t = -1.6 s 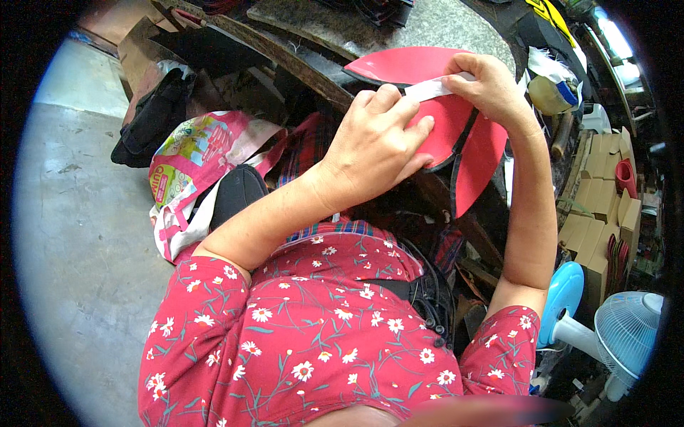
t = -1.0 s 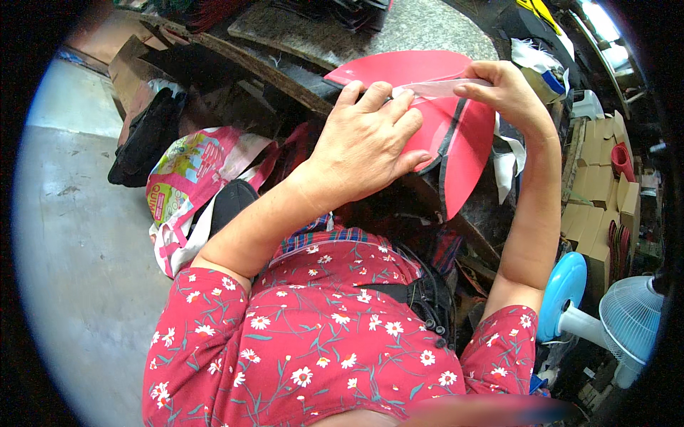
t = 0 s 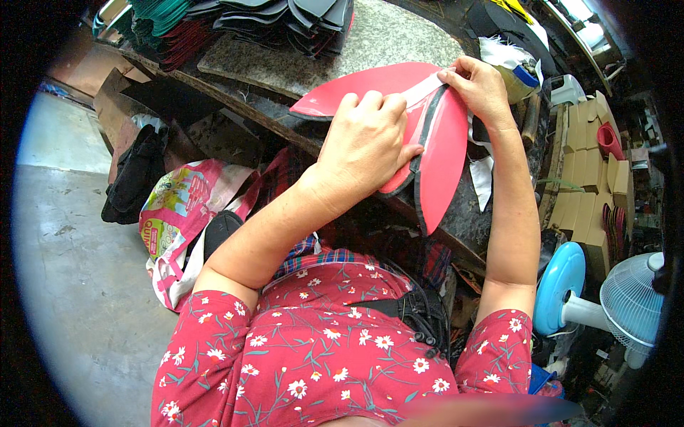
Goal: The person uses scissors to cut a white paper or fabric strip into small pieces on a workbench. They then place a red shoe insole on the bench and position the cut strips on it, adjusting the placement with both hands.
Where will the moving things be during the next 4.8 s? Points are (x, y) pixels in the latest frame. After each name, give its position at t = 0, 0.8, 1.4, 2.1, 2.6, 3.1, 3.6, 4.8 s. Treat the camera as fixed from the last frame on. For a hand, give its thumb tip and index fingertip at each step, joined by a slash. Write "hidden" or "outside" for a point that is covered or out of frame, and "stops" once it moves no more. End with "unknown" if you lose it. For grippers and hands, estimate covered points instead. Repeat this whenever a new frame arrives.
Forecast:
red shoe upper with dark gray reverse: (415, 123) (414, 124) (416, 121) (394, 133) (392, 132) (404, 108) stops
white fabric strip: (420, 91) (420, 90) (424, 83) (399, 91) (394, 101) (415, 65) stops
white fabric strip: hidden hidden hidden (470, 112) (470, 112) (478, 117) (518, 128) (451, 103)
left hand: (413, 151)/(396, 113) (414, 151)/(397, 115) (418, 129)/(414, 93) (388, 145)/(381, 104) (362, 202)/(378, 139) (397, 175)/(413, 130) (473, 161)/(479, 141) (447, 92)/(444, 78)
right hand: (441, 73)/(450, 74) (438, 72)/(446, 74) (435, 71)/(448, 57) (488, 73)/(487, 76) (472, 100)/(479, 103) (491, 102)/(488, 101) (537, 99)/(534, 92) (462, 110)/(468, 93)

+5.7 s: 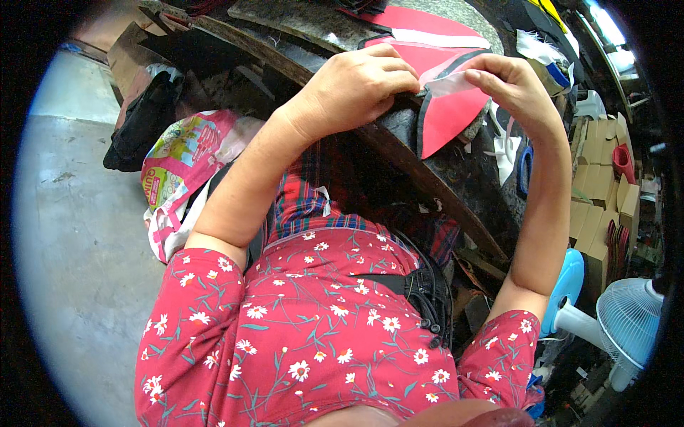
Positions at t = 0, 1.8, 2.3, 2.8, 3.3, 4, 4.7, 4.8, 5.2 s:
red shoe upper with dark gray reverse: (430, 64) (455, 82) (459, 76) (459, 77) (455, 79) (450, 85) (449, 89) (454, 87) (453, 106)
white fabric strip: (438, 39) (438, 39) (438, 39) (438, 39) (438, 39) (438, 39) (439, 57) (443, 56) (442, 77)
white fabric strip: (447, 84) (478, 65) (471, 59) (476, 55) (470, 58) (466, 74) (468, 76) (470, 75) (469, 99)
blue-handled scissors: (525, 165) (525, 165) (525, 165) (525, 165) (525, 165) (525, 165) (544, 174) (533, 178) (531, 164)
left hand: (389, 94)/(413, 86) (447, 77)/(461, 65) (438, 77)/(463, 63) (437, 76)/(463, 61) (440, 77)/(459, 66) (393, 157)/(445, 99) (404, 112)/(433, 90) (404, 114)/(433, 93) (407, 138)/(432, 120)
right hand: (465, 74)/(463, 81) (488, 64)/(490, 70) (488, 48)/(496, 57) (509, 46)/(520, 34) (479, 70)/(483, 57) (539, 148)/(543, 138) (537, 187)/(532, 186) (527, 190)/(520, 192) (516, 176)/(518, 184)

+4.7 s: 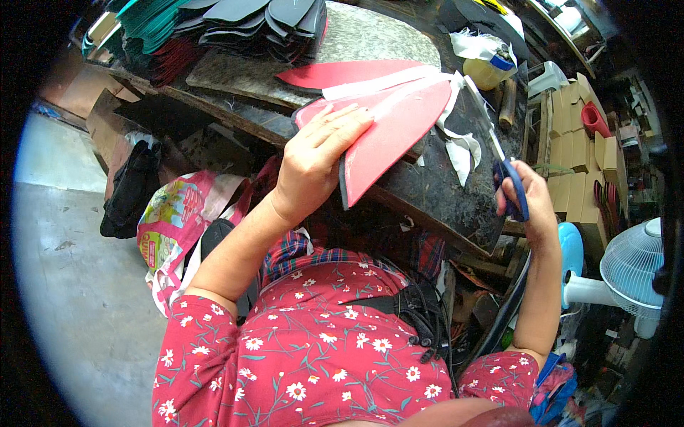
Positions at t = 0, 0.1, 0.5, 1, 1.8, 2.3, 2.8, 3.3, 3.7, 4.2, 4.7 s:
red shoe upper with dark gray reverse: (379, 115) (383, 112) (387, 129) (387, 132) (383, 129) (382, 131) (388, 131) outside outside outside outside
white fabric strip: (378, 82) (382, 81) (386, 100) (385, 102) (384, 101) (384, 102) (398, 100) hidden hidden hidden hidden
white fabric strip: (398, 96) (399, 94) (405, 117) (404, 121) (401, 118) (402, 121) (406, 117) hidden hidden hidden hidden
blue-handled scissors: (501, 162) (489, 170) (486, 158) (492, 176) (505, 186) (492, 168) (497, 122) (495, 124) (496, 133) (493, 134) (488, 136)
left hand: (351, 145)/(371, 119) (351, 147)/(371, 122) (359, 169)/(376, 146) (358, 170)/(378, 149) (354, 169)/(374, 145) (353, 171)/(373, 150) (361, 169)/(371, 132) outside (298, 11)/outside (277, 0)/outside (402, 92)/(401, 71)
right hand: (500, 177)/(497, 177) (489, 183)/(487, 187) (476, 173)/(483, 180) (486, 197)/(504, 190) (495, 208)/(515, 197) (486, 182)/(502, 181) (494, 139)/(499, 138) (491, 145)/(499, 141) (492, 148)/(500, 143) (487, 148)/(498, 143) (481, 152)/(497, 141)

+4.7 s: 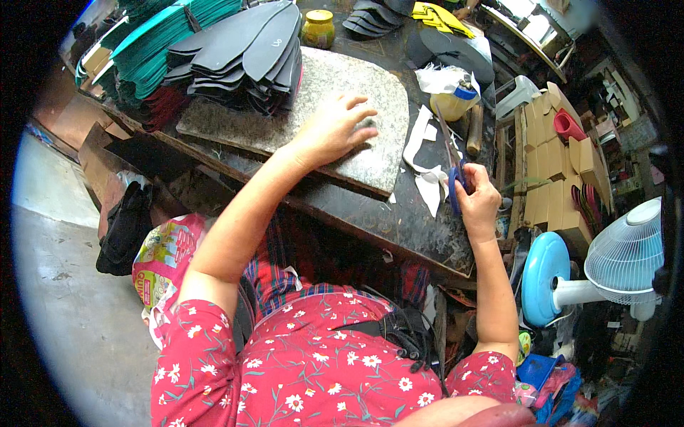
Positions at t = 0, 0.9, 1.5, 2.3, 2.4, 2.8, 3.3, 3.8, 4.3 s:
blue-handled scissors: (455, 165) (479, 152) (456, 164) (462, 171) stops
pink printed tote bag: (166, 262) (166, 262) (166, 262) (166, 262) (166, 262) (175, 267) (179, 267) (172, 250) (158, 243)
left hand: (373, 134)/(371, 113) (376, 136)/(372, 113) (367, 153)/(365, 132) (380, 163)/(371, 150) (360, 192)/(363, 179) (193, 276)/(192, 273) (184, 269)/(165, 244) (154, 236)/(149, 242) (146, 247)/(137, 233)
right hand: (452, 180)/(466, 168) (469, 163)/(481, 158) (469, 155)/(473, 155) (475, 151)/(473, 143) (477, 152)/(473, 144) (485, 148)/(478, 143) stops

